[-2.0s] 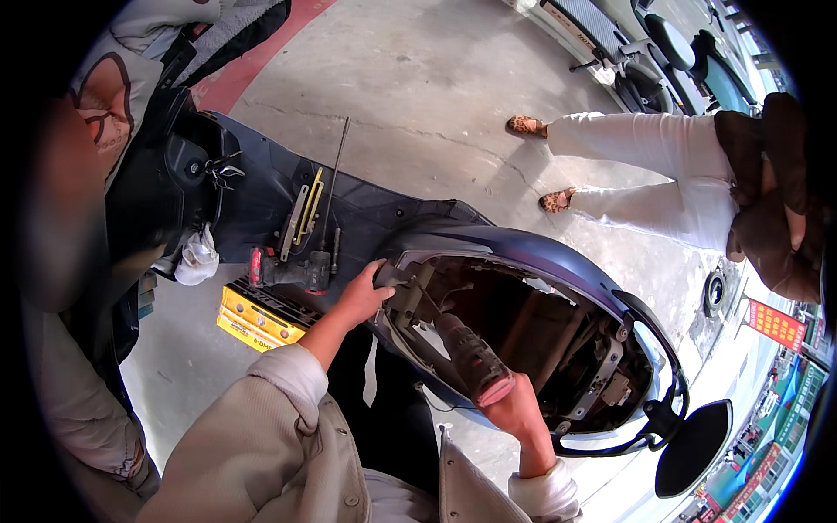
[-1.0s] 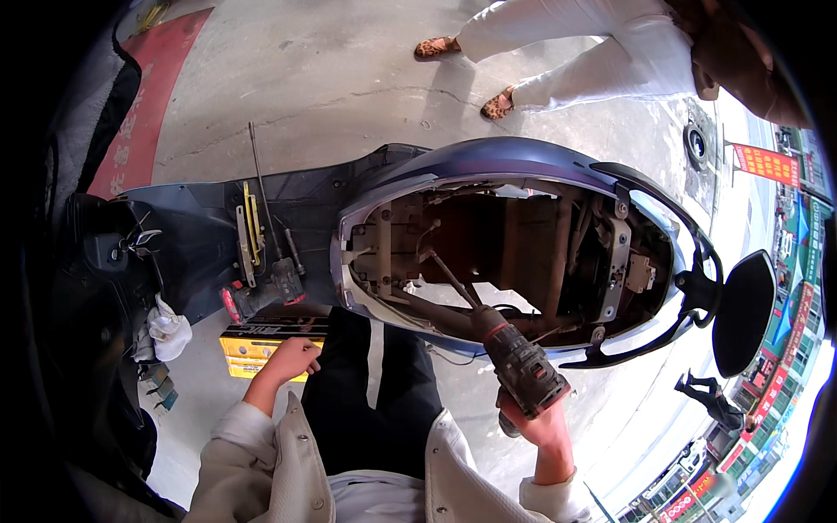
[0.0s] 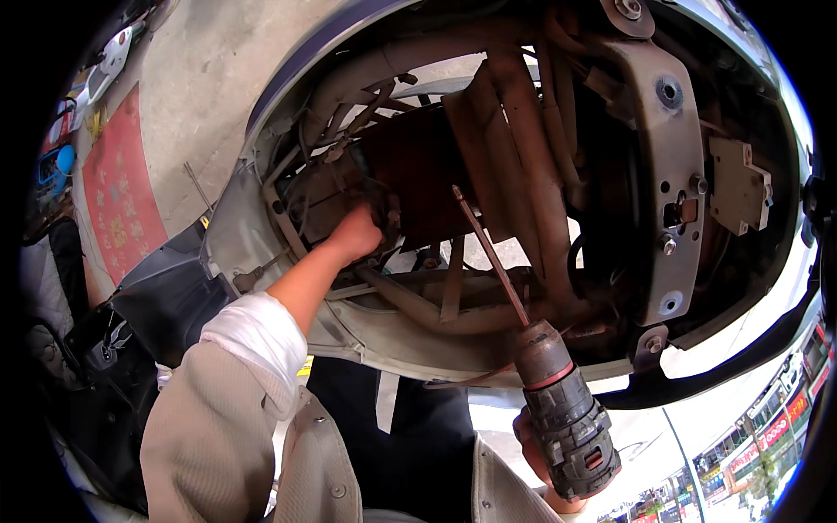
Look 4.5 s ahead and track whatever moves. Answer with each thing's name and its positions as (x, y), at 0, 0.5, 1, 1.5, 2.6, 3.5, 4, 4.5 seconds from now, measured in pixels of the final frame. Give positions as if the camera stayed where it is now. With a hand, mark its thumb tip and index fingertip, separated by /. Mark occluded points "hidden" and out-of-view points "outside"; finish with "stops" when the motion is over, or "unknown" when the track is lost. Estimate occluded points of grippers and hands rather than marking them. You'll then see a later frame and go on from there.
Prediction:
cordless drill with long screwdriver bit: (562, 408) (560, 411) (567, 405) (573, 410) (356, 318) (363, 318) stops
left hand: (384, 234)/(378, 231) (379, 252)/(366, 245) (382, 247)/(369, 244) (388, 249)/(376, 251) (337, 356)/(317, 308) (343, 348)/(324, 304) stops
right hand: (546, 421)/(538, 415) (526, 425)/(524, 425) (531, 423)/(532, 419) (532, 427)/(537, 417) (407, 325)/(415, 299) (403, 327)/(415, 307) (407, 326)/(417, 304) (410, 322)/(418, 305)

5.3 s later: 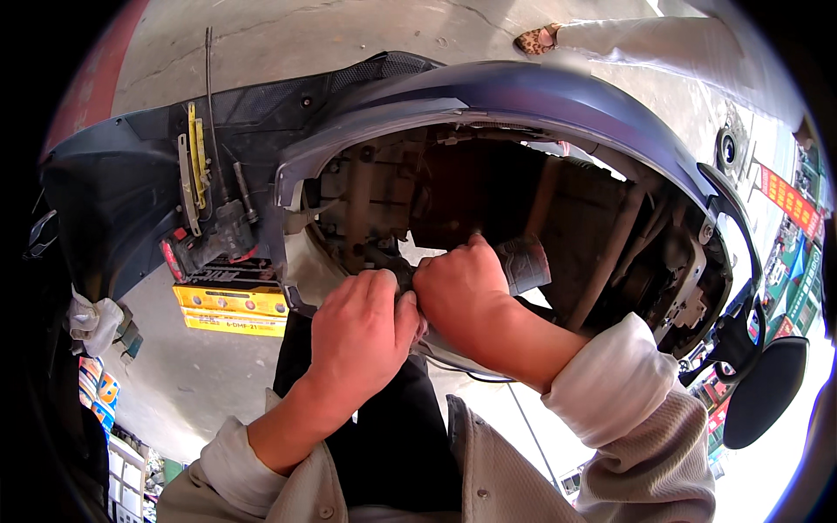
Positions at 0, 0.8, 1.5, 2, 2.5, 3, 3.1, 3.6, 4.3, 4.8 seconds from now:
cordless drill with long screwdriver bit: (411, 285) (429, 274) (413, 272) (413, 281) (437, 283) (418, 304) (412, 298) (627, 390) (231, 334) (210, 188)
left hand: (409, 303)/(391, 298) (412, 264)/(415, 251) (406, 270)/(402, 236) (407, 267)/(402, 238) (430, 265)/(411, 239) (405, 268)/(387, 242) (381, 292)/(368, 263) (295, 303)/(299, 290) (166, 283)/(219, 279) (222, 162)/(201, 164)
right hand: (452, 307)/(454, 295) (449, 305)/(448, 304) (438, 312)/(443, 310) (442, 315)/(442, 310) (444, 311)/(454, 306) (449, 310)/(453, 299) (455, 311)/(458, 298) (588, 437)/(580, 413) (248, 377)/(250, 338) (414, 246)/(410, 239)

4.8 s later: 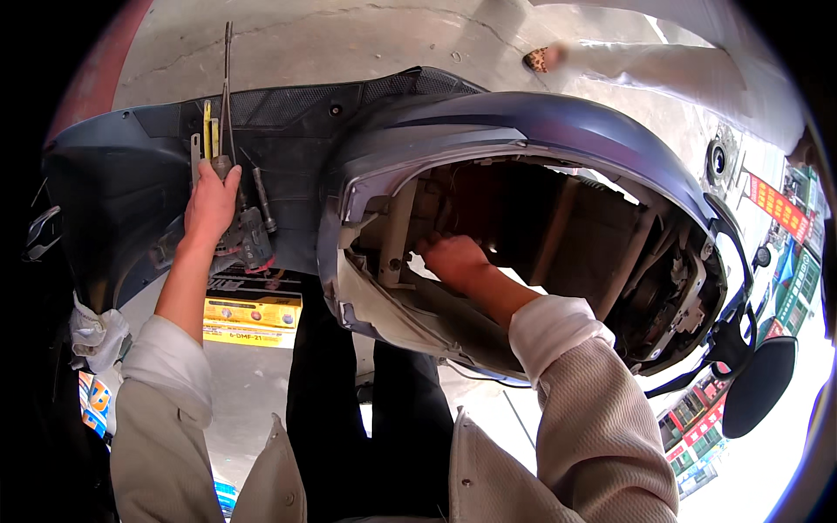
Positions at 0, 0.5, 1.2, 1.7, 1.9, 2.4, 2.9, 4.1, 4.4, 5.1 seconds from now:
left hand: (239, 167)/(214, 167) (212, 171)/(203, 166) (460, 192)/(470, 204) (450, 187)/(454, 196) (467, 179)/(478, 185) (497, 203)/(496, 189) (498, 199)/(491, 186) (446, 240)/(444, 236) (394, 197)/(391, 192) (356, 182)/(344, 189)
right hand: (433, 258)/(429, 251) (434, 261)/(426, 244) (469, 216)/(461, 206) (444, 228)/(439, 214) (483, 192)/(469, 191) (511, 196)/(496, 191) (508, 191)/(491, 189) (432, 204)/(432, 210) (444, 202)/(450, 208) (438, 221)/(441, 227)

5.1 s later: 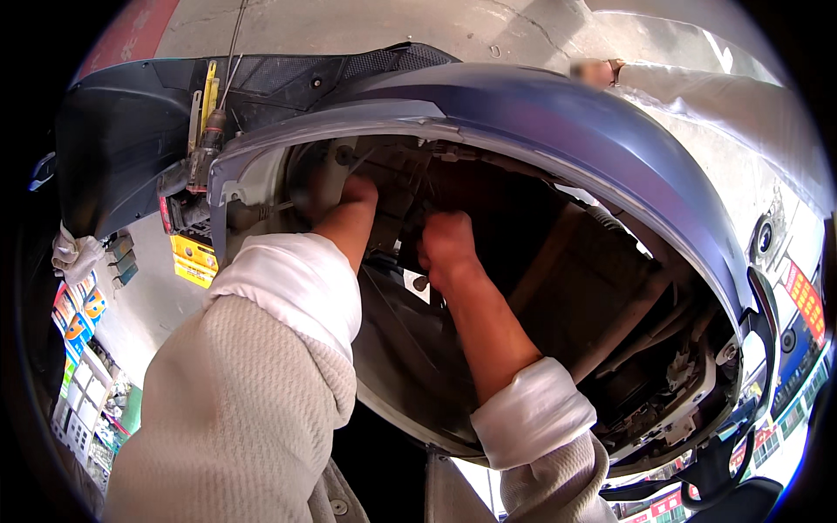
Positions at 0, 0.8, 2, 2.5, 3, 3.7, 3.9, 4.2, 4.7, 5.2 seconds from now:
teal battery with blue wire: (388, 199) (391, 194) (385, 196) (413, 227) (449, 245) (438, 213) (462, 216) (397, 254) (220, 448) (201, 437)
left hand: (352, 161)/(340, 165) (344, 153)/(326, 166) (407, 230)/(406, 240) (390, 303)/(381, 284) (434, 248)/(471, 224) (420, 239)/(458, 193) (429, 255)/(471, 196) (395, 358)/(397, 231) (205, 513)/(150, 517) (187, 475)/(181, 474)
right hand: (420, 224)/(419, 230) (409, 229)/(410, 239) (432, 247)/(440, 262) (474, 316)/(464, 329) (497, 343)/(491, 335) (622, 481)/(641, 475) (617, 476)/(636, 471) (616, 469)/(634, 465) (631, 463)/(644, 458) (222, 418)/(215, 400)

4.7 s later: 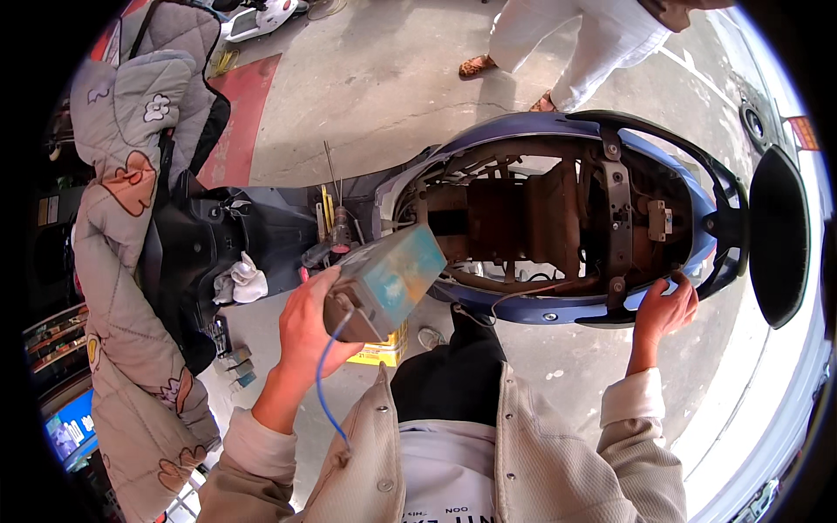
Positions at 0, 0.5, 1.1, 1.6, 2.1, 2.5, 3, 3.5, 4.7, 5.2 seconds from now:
teal battery with blue wire: (385, 282) (344, 405) (268, 438) (279, 444) (297, 452) (278, 416) (247, 397) (220, 409) hidden hidden
left hand: (361, 332)/(342, 274) (321, 442)/(321, 417) (285, 490)/(275, 469) (280, 475)/(287, 468) (306, 449)/(311, 457) (282, 423)/(291, 431) (253, 394)/(258, 403) (244, 404)/(245, 403) (352, 303)/(351, 304) (374, 150)/(367, 159)
right hand: (669, 282)/(676, 273) (367, 371)/(358, 379) (287, 438)/(274, 413) (285, 427)/(287, 415) (421, 364)/(430, 363) (385, 373)/(393, 372) (352, 412)/(361, 412) (395, 438)/(400, 439) (502, 418)/(508, 408) (490, 301)/(495, 285)

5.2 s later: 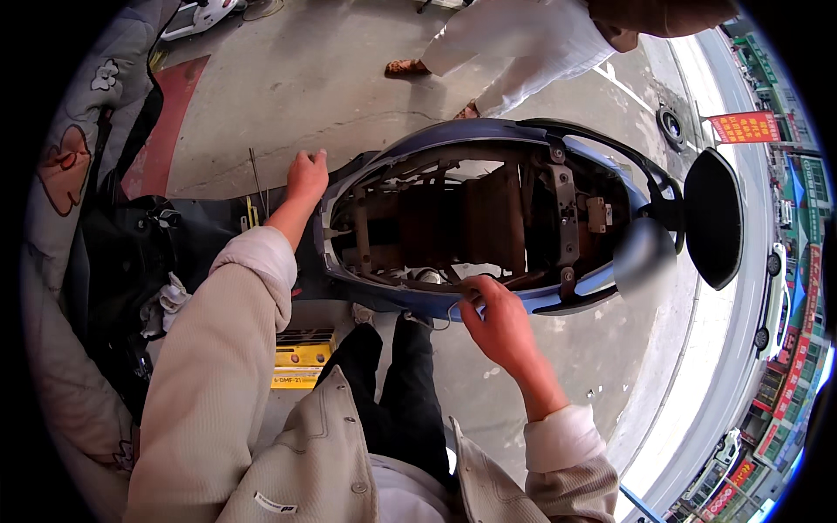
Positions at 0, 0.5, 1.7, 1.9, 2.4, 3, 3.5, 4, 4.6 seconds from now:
left hand: (323, 151)/(312, 162) (358, 166)/(344, 171) (354, 162)/(344, 172) (355, 162)/(344, 172) (355, 163)/(345, 173) (355, 164)/(346, 176) (354, 169)/(348, 176) stops
right hand: (464, 305)/(466, 288) (409, 254)/(407, 248) (386, 228)/(387, 214) (371, 239)/(369, 222) (366, 225)/(368, 214) (361, 229)/(364, 220) (363, 230)/(360, 216) (380, 238)/(372, 218) (369, 228)/(365, 222)

